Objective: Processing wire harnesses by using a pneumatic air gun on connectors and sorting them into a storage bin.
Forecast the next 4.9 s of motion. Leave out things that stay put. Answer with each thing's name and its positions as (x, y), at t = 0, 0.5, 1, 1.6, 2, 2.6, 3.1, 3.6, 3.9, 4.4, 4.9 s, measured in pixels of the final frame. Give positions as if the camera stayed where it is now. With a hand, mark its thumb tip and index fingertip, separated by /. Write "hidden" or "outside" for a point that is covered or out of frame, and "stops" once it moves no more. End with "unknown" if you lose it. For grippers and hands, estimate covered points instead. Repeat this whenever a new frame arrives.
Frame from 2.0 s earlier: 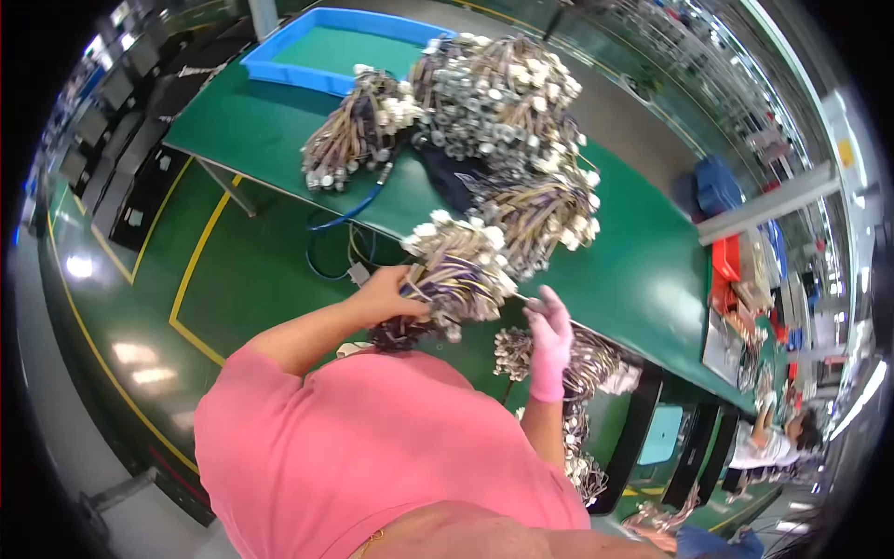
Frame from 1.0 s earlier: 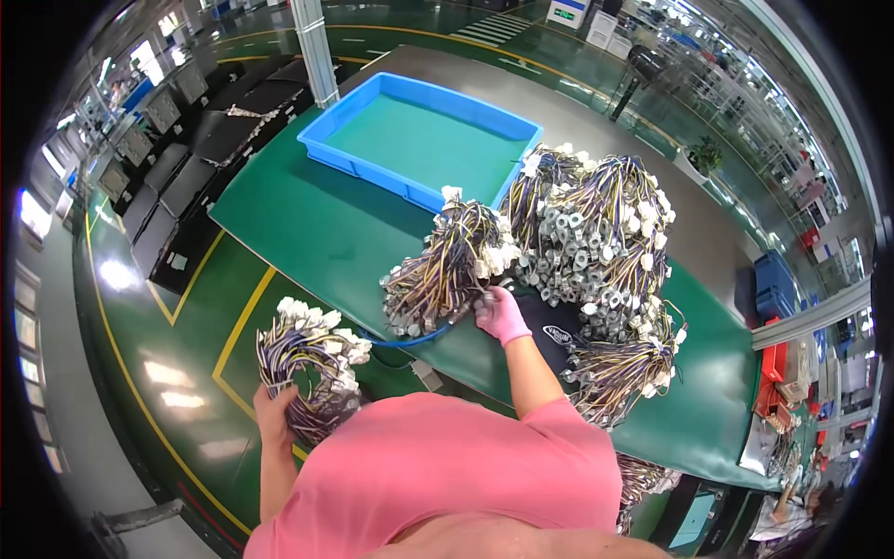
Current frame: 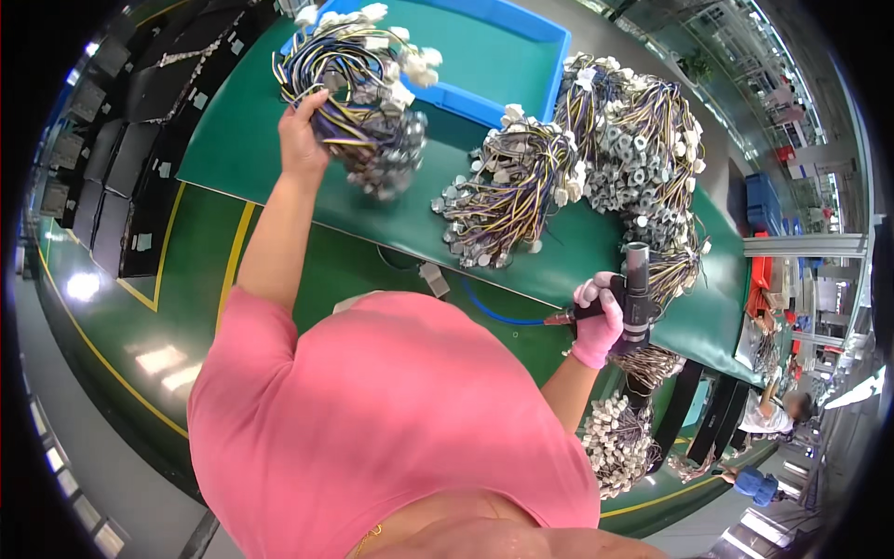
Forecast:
wire harness bundle: (356, 101) (338, 153) (340, 146) (329, 146) (321, 138) stops
pneumatic vacuum gun with dark bag: (636, 300) (559, 273) (482, 248) (460, 237) (436, 271) (467, 261) (470, 247) (461, 227) (465, 225) (456, 207) (458, 191)
left hand: (320, 92)/(323, 84) (298, 146)/(303, 149) (351, 163)/(348, 131) (325, 184)/(330, 145) (352, 215)/(372, 193) (351, 217)/(357, 188) (356, 213)/(350, 203) (373, 196)/(374, 174) (370, 198)/(366, 173) (366, 181)/(363, 164) (370, 156)/(362, 142)
right hand: (607, 295)/(602, 278) (508, 269)/(504, 240) (429, 230)/(431, 209) (413, 231)/(417, 212) (385, 252)/(393, 240) (415, 244)/(417, 233) (419, 250)/(412, 238) (410, 231)/(404, 228) (409, 232)/(406, 227) (403, 214)/(397, 213) (405, 201)/(402, 199)

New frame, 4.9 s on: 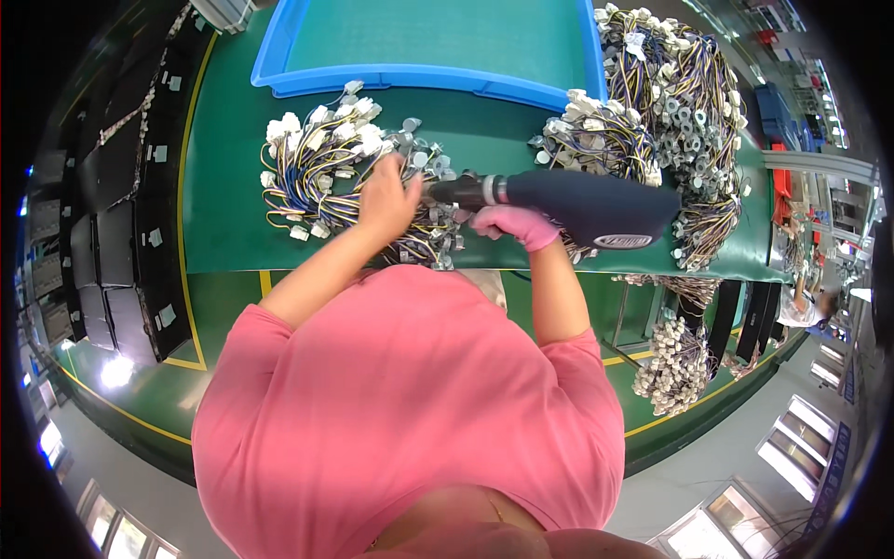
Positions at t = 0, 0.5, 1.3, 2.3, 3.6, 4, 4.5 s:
wire harness bundle: (352, 179) (352, 179) (352, 179) (362, 180) outside outside outside
pneumatic vacuum gun with dark bag: (534, 196) (530, 178) (515, 130) (529, 186) (511, 209) stops
left hand: (419, 176)/(400, 160) (413, 181)/(400, 163) (401, 150)/(383, 124) (369, 201)/(369, 153) outside outside outside
right hand: (477, 217)/(469, 212) (476, 197)/(472, 201) (448, 161)/(452, 168) (482, 206)/(480, 206) (452, 217)/(446, 207) (457, 215)/(453, 207) (458, 213)/(451, 202)

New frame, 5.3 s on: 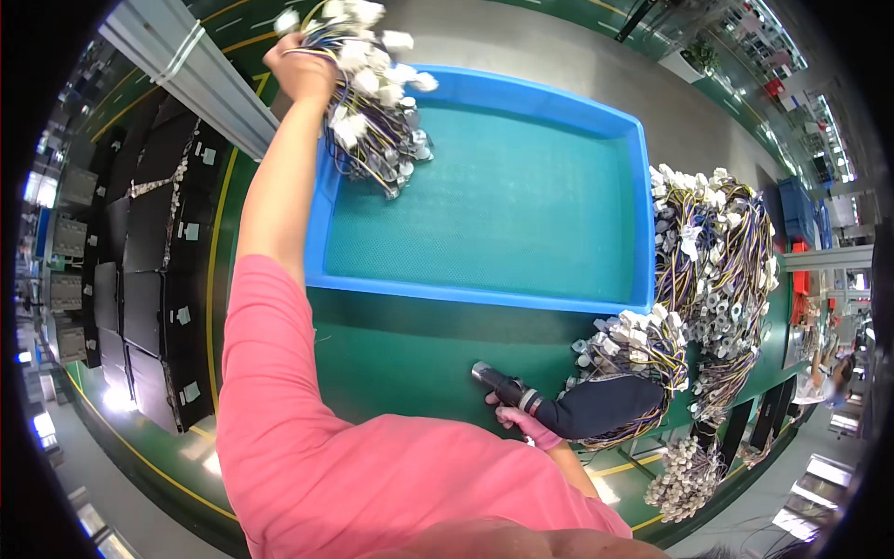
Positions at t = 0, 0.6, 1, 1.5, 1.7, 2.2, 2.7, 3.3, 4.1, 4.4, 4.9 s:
wire harness bundle: (366, 101) (370, 115) stops
wire harness bundle: (631, 358) (631, 358) (631, 358) (623, 374) (620, 393) (458, 403) stops
pneumatic vacuum gun with dark bag: (556, 411) (549, 409) (530, 391) (586, 522) (601, 515) (587, 442) (577, 454) (572, 446) (596, 421) (596, 408) (596, 395)
left hand: (317, 47)/(304, 39) (415, 161)/(374, 122) (488, 225)/(488, 192) (662, 377)/(652, 368) (621, 374)/(621, 364) (418, 421)/(410, 396) (493, 389)/(514, 367) (510, 412)/(513, 392) (504, 400)/(503, 382) (509, 375)/(490, 355) (503, 371)/(484, 343)
right hand: (501, 408)/(493, 397) (499, 410)/(492, 382) (487, 407)/(487, 394) (575, 484)/(584, 467) (588, 484)/(596, 467) (542, 435)/(539, 422) (539, 450)/(538, 433) (532, 443)/(530, 430) (553, 427)/(547, 421) (550, 415)/(545, 411) (547, 409)/(550, 413)

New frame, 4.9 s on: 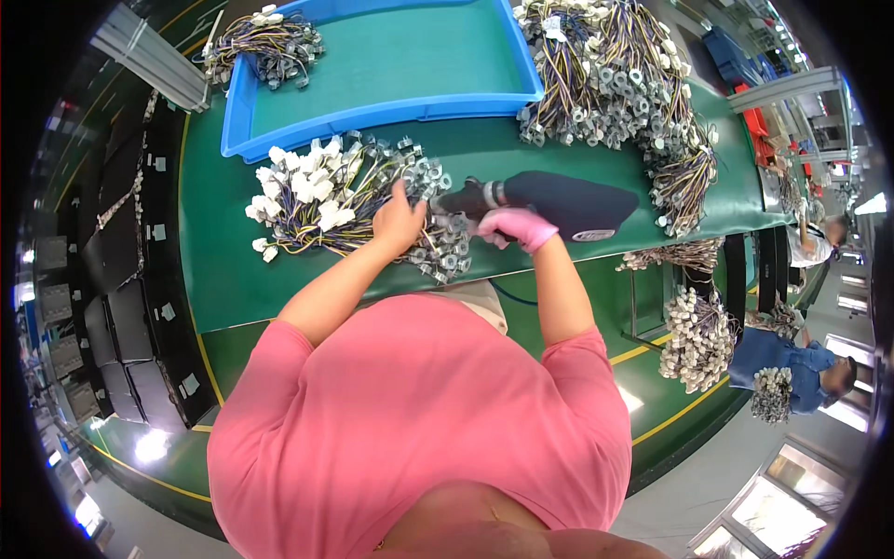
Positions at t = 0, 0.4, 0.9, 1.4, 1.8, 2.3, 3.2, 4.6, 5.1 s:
wire harness bundle: (355, 201) (355, 201) (355, 201) (355, 201) (355, 201) (358, 210) (365, 218) (268, 65) (276, 66)
pneumatic vacuum gun with dark bag: (525, 197) (527, 163) (516, 146) (511, 137) (508, 148) (563, 206) (554, 225) (559, 235) (550, 233)
left hand: (424, 201)/(400, 183) (409, 193)/(392, 170) (409, 173)/(396, 170) (406, 166)/(394, 153) (412, 166)/(405, 153) (366, 244)/(370, 189) (334, 250)/(358, 218) (225, 80)/(236, 54) (236, 70)/(226, 41)
right hand: (479, 225)/(484, 230) (473, 187)/(476, 194) (468, 174)/(471, 178) (469, 161)/(465, 167) (468, 183)/(467, 190) (512, 219)/(502, 217) (508, 227)/(501, 225) (510, 234)/(505, 232) (505, 232)/(498, 232)

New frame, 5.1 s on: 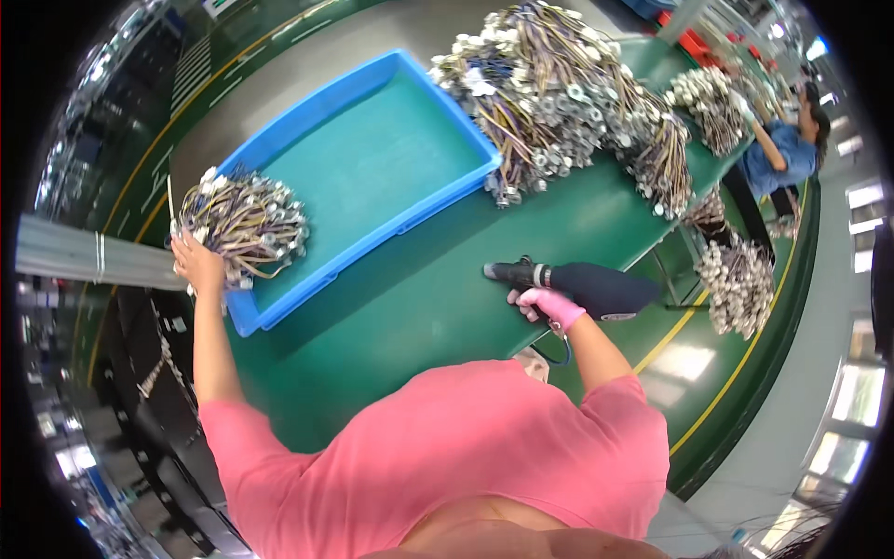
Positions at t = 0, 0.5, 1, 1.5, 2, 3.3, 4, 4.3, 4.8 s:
wire harness bundle with white tag: (496, 123) (496, 125) (517, 109) (513, 162) (497, 168) stops
wire harness bundle: (559, 67) (559, 67) (559, 67) (559, 67) (545, 89) (372, 347) (368, 360) stops
pneumatic vacuum gun with dark bag: (562, 279) (548, 286) (543, 292) (550, 289) (544, 288) (562, 295) (542, 323) (539, 323) (555, 293)
left hand: (209, 248)/(185, 225) (472, 86)/(458, 93) (510, 91)/(498, 82) (500, 145)/(490, 134) (517, 56)/(483, 76) (333, 365)/(337, 353) (429, 332)/(418, 311) (444, 340)/(414, 321) (441, 332)/(426, 321)
right hand: (521, 298)/(515, 300) (510, 310)/(499, 308) (513, 320)/(502, 318) (515, 316)/(505, 313) (512, 320)/(499, 314) (520, 325)/(520, 326) (491, 347)/(491, 338) (486, 351)/(485, 352) (496, 316)/(501, 318)

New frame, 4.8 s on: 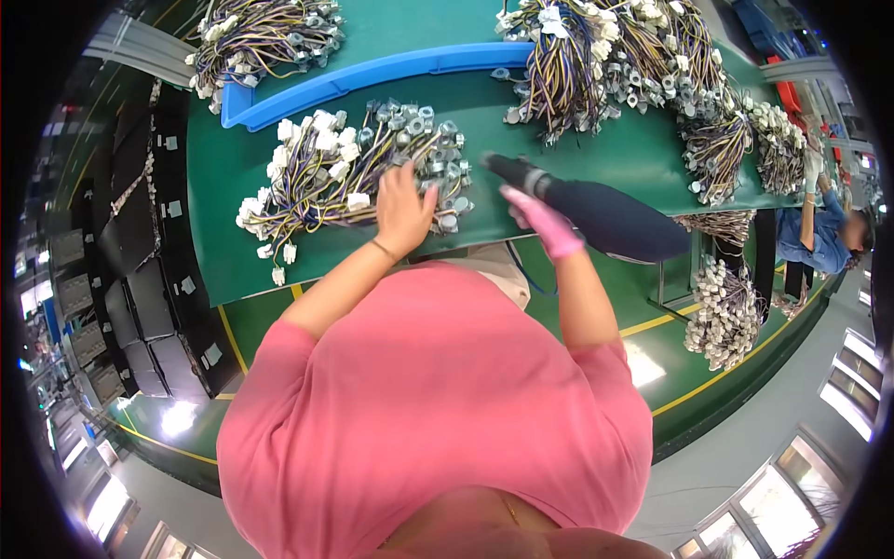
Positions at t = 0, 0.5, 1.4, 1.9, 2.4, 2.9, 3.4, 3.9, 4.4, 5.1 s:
wire harness bundle: (349, 179) (349, 179) (349, 179) (349, 179) (349, 179) (349, 179) (349, 179) (357, 190) (266, 38) (265, 59)
pneumatic vacuum gun with dark bag: (567, 198) (559, 166) (554, 160) (534, 136) (538, 121) (527, 102) (518, 99) (576, 178) stops
left hand: (433, 188)/(422, 171) (433, 191)/(423, 167) (432, 175)/(417, 151) (404, 143)/(379, 127) (399, 142)/(377, 129) (405, 125)/(380, 125) (423, 164)/(405, 137) (344, 218)/(348, 190) (234, 22)/outside (232, 114)/(225, 87)
right hand: (498, 193)/(501, 200) (493, 180)/(501, 190) (487, 163)/(492, 173) (462, 148)/(469, 163) (472, 141)/(479, 152) (461, 126)/(466, 136) (449, 125)/(455, 136) (515, 185)/(510, 191) (519, 181)/(513, 191) (522, 183)/(516, 192)

